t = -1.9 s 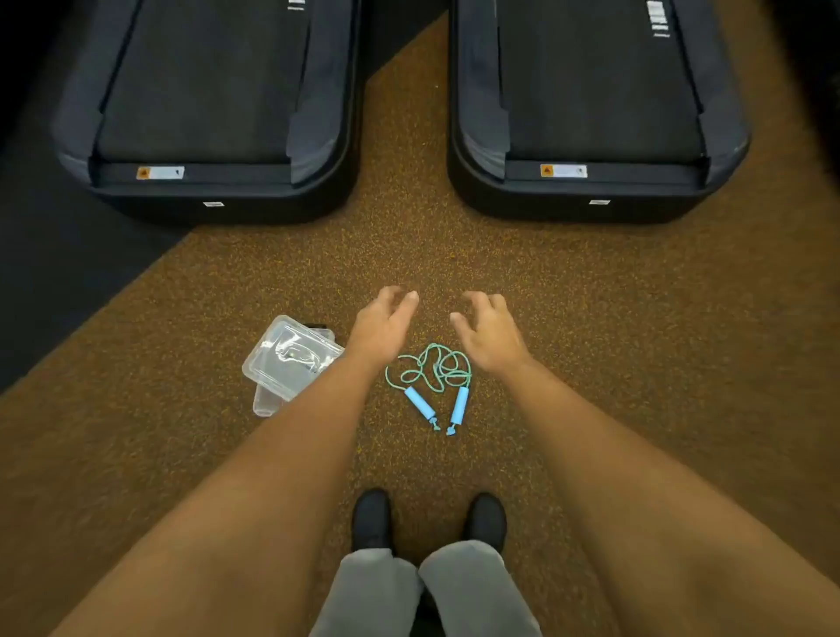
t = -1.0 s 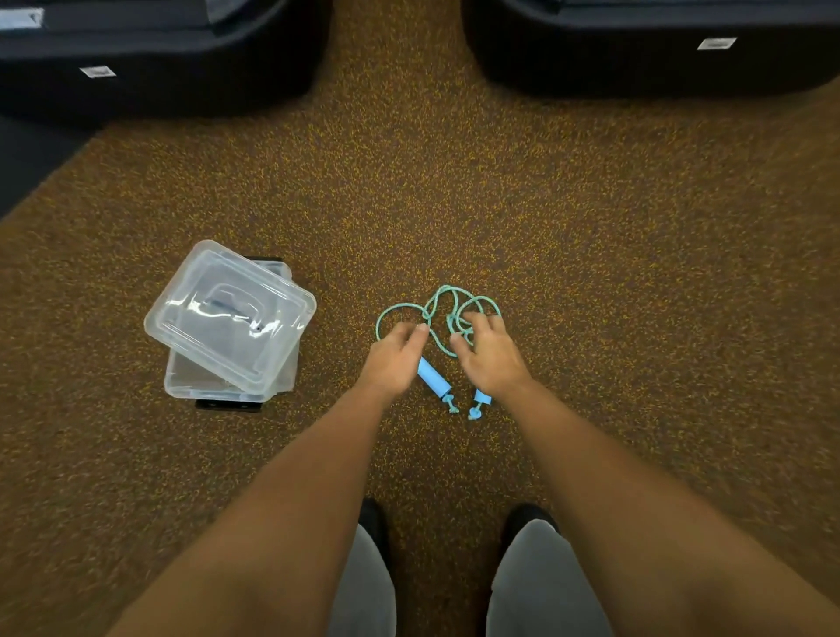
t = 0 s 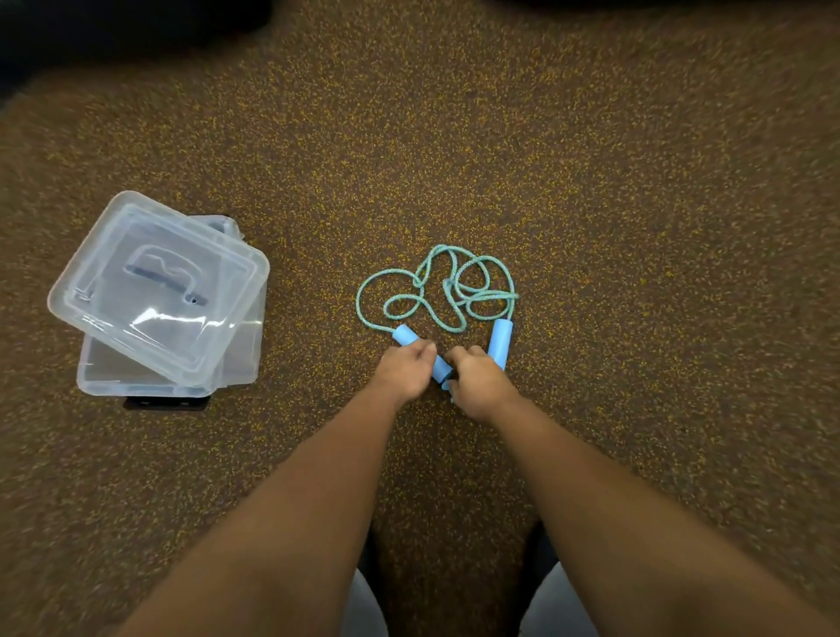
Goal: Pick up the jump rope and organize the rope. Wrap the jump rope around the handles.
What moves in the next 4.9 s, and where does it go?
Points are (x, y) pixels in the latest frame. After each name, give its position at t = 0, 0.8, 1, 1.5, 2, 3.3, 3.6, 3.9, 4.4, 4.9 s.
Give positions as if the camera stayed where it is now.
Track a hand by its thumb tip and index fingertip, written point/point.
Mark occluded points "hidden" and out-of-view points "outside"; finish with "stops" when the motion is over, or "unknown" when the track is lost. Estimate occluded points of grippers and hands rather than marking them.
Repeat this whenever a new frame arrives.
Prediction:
green jump rope with blue handles: (446, 326) (442, 322) (441, 322) (424, 320) (422, 297) (430, 308) (436, 321) (435, 324) (433, 326) (428, 328)
left hand: (431, 345)/(429, 341) (436, 362)/(437, 350) (429, 361)/(437, 346) (425, 331)/(415, 314) (426, 294)/(367, 238) (441, 328)/(457, 290) (458, 301)/(474, 286) (455, 277)/(467, 268) (454, 302)/(467, 278) (434, 268)/(453, 284)
right hand: (451, 381)/(449, 360) (446, 387)/(446, 362) (439, 382)/(442, 351) (425, 355)/(427, 331) (432, 323)/(448, 294) (429, 198)/(420, 232) (422, 229)/(421, 238) (432, 231)/(428, 242) (442, 236)/(441, 231) (433, 248)/(437, 205)

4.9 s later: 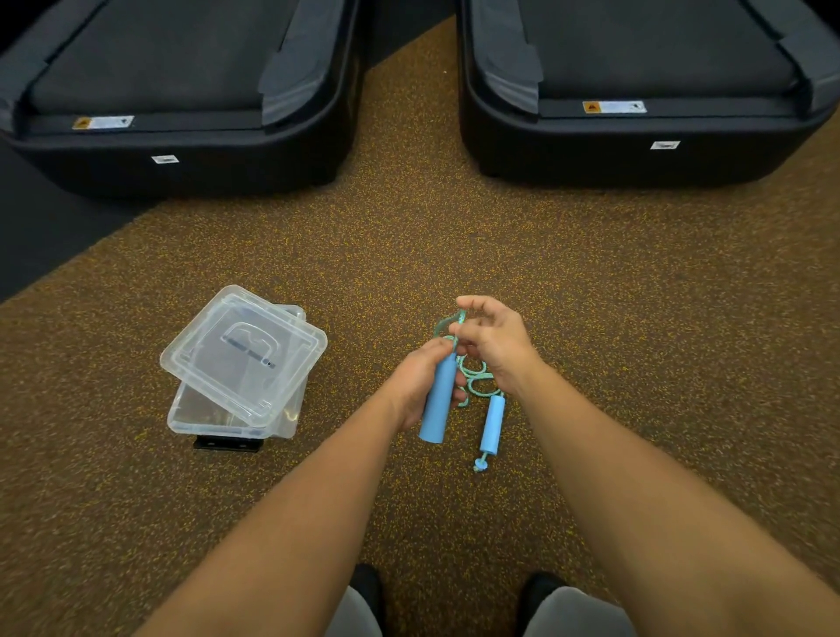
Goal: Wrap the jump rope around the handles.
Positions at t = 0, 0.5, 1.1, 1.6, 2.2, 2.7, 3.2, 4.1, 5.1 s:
green jump rope with blue handles: (449, 378) (451, 382) (451, 379) (450, 383) (447, 389) (449, 391) (448, 373) (444, 367) (451, 361)
left hand: (452, 344)/(463, 355) (457, 367)/(471, 368) (465, 345)/(478, 357) (456, 376)/(479, 357) (461, 386)/(490, 367) (475, 394)/(506, 378) (461, 340)/(488, 304) (459, 310)/(474, 296) (488, 322)/(516, 321)
right hand: (451, 332)/(455, 306) (459, 333)/(453, 319) (471, 334)/(457, 306) (468, 326)/(455, 317) (454, 319)/(444, 308) (452, 322)/(461, 313) (459, 336)/(443, 330) (455, 327)/(462, 336) (467, 278)/(456, 292)

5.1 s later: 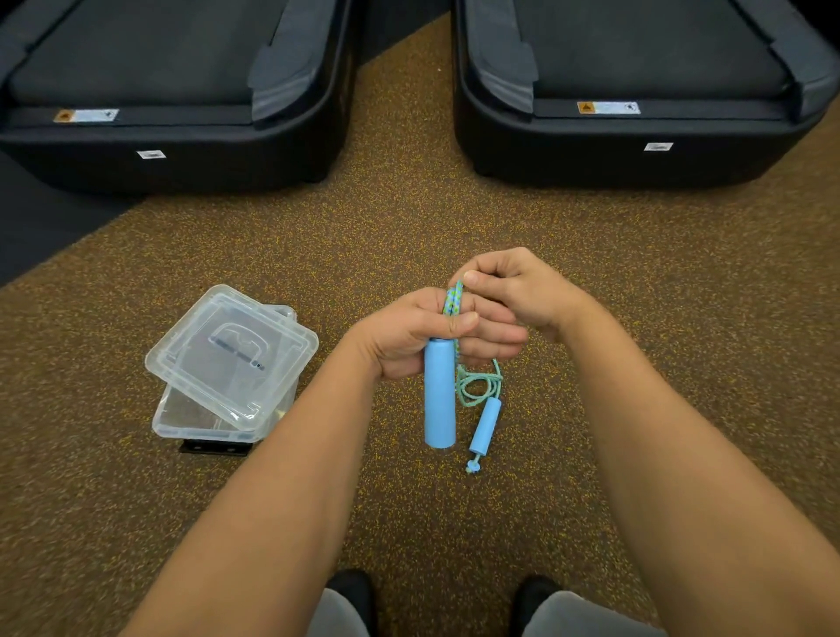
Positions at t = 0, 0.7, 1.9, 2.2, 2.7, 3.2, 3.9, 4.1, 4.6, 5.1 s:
green jump rope with blue handles: (445, 365) (427, 345) (431, 345) (439, 343) (443, 342) (441, 323) (434, 316) (435, 318) (441, 323) (443, 319)
left hand: (483, 325)/(511, 324) (443, 289)/(456, 251) (460, 327)/(477, 292) (480, 321)/(499, 299) (487, 320)/(510, 305) (478, 283)/(512, 258) (465, 284)/(479, 247) (467, 287)/(482, 257) (477, 301)/(506, 285) (479, 291)/(511, 279)
right hand: (461, 279)/(450, 294) (436, 337)/(427, 342) (460, 260)/(470, 271) (467, 240)/(472, 253) (471, 235)/(474, 248) (459, 275)/(437, 284) (462, 308)/(469, 327) (468, 302)/(467, 311) (467, 257)/(478, 271) (468, 236)/(475, 247)

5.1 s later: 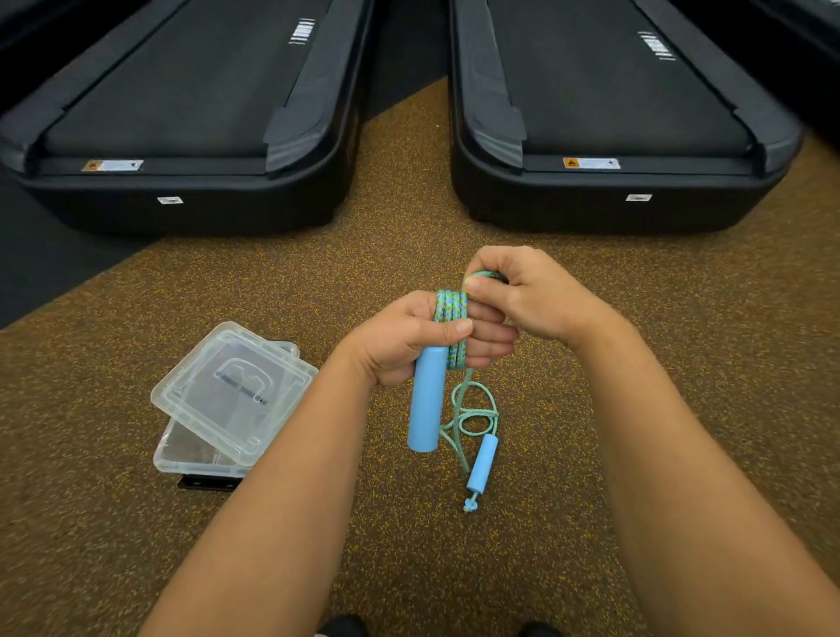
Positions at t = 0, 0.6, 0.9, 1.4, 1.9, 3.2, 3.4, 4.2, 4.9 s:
green jump rope with blue handles: (440, 357) (422, 338) (421, 341) (429, 348) (436, 358) (420, 332) (420, 332) (431, 346) (442, 353)
left hand: (473, 332)/(502, 321) (432, 282)/(451, 258) (441, 300)/(456, 274) (459, 322)/(478, 301) (468, 337)/(496, 324) (440, 290)/(457, 263) (441, 294)/(459, 267) (465, 320)/(482, 303) (475, 331)/(506, 322)
right hand: (462, 283)/(469, 292) (447, 329)/(443, 348) (454, 327)/(455, 355) (459, 314)/(473, 321) (466, 284)/(470, 290) (451, 339)/(450, 361) (452, 331)/(457, 355) (457, 275)/(463, 291) (468, 261)/(470, 270)

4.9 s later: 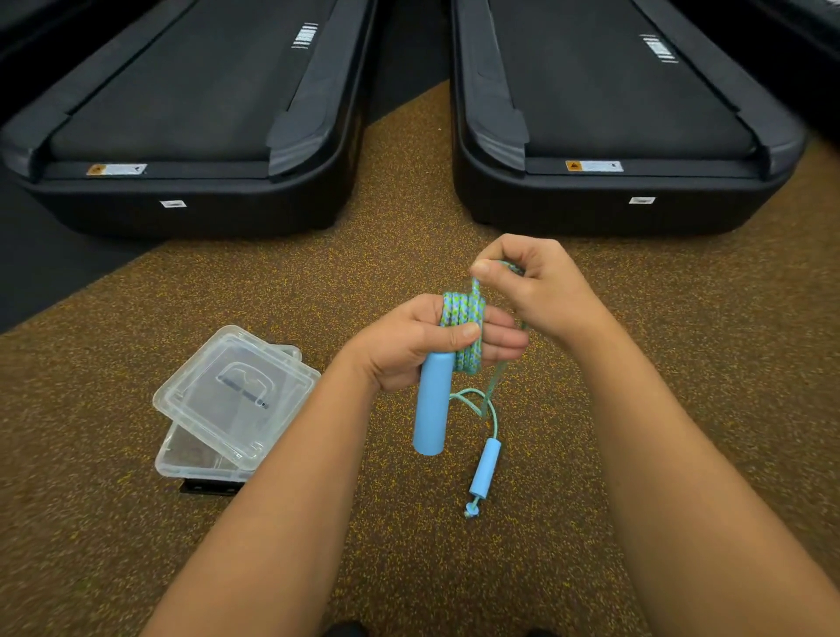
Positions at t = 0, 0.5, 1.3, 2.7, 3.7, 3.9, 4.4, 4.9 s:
green jump rope with blue handles: (445, 359) (436, 337) (436, 333) (452, 367) (453, 348) (446, 331) (447, 325) (449, 333)
left hand: (479, 336)/(510, 327) (463, 297)/(487, 268) (454, 298)/(465, 268) (483, 347)/(507, 328) (489, 318)/(526, 301) (477, 295)/(501, 269) (464, 288)/(481, 259) (476, 306)/(495, 273)
right hand: (471, 266)/(473, 274) (445, 322)/(458, 341) (455, 315)/(465, 346) (463, 292)/(475, 300) (477, 308)/(458, 318) (450, 331)/(446, 335) (459, 341)/(466, 361) (475, 320)/(481, 345)

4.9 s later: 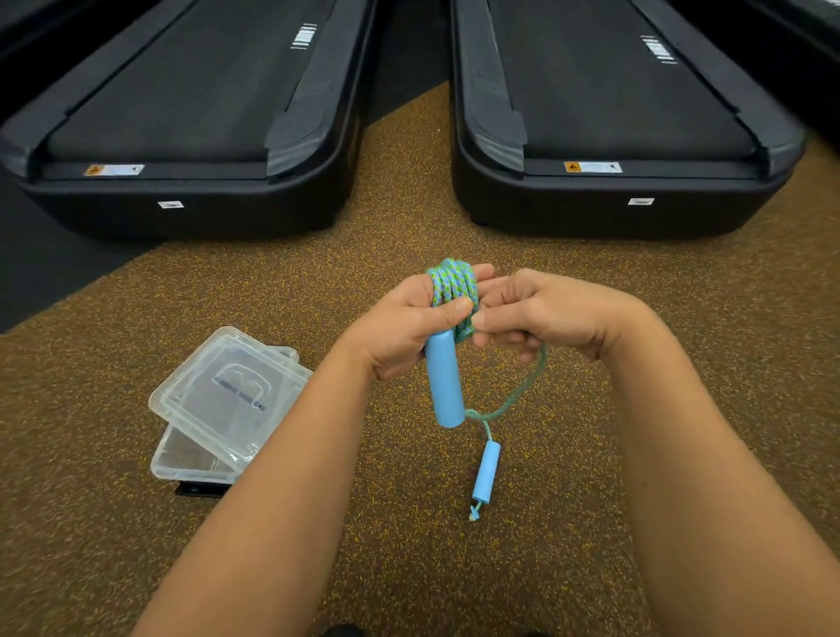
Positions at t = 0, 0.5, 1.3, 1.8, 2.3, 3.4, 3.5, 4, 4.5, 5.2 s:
green jump rope with blue handles: (445, 335) (451, 350) (466, 365) (451, 340) (444, 332) (445, 341) (444, 344) (444, 353) (444, 362) (455, 369)
left hand: (472, 308)/(492, 275) (486, 331)/(498, 321) (495, 355)/(533, 341) (479, 319)/(512, 293) (472, 308)/(489, 277) (472, 326)/(493, 303) (475, 331)/(493, 315) (485, 335)/(489, 335) (487, 342)/(503, 337) (486, 358)/(514, 346)
right hand: (471, 323)/(477, 348) (466, 295)/(490, 317) (478, 276)/(477, 299) (445, 321)/(430, 331) (450, 357)/(459, 382) (477, 333)/(487, 342) (482, 343)/(476, 337) (472, 313)/(464, 319) (461, 314)/(470, 312) (465, 290)/(467, 302)

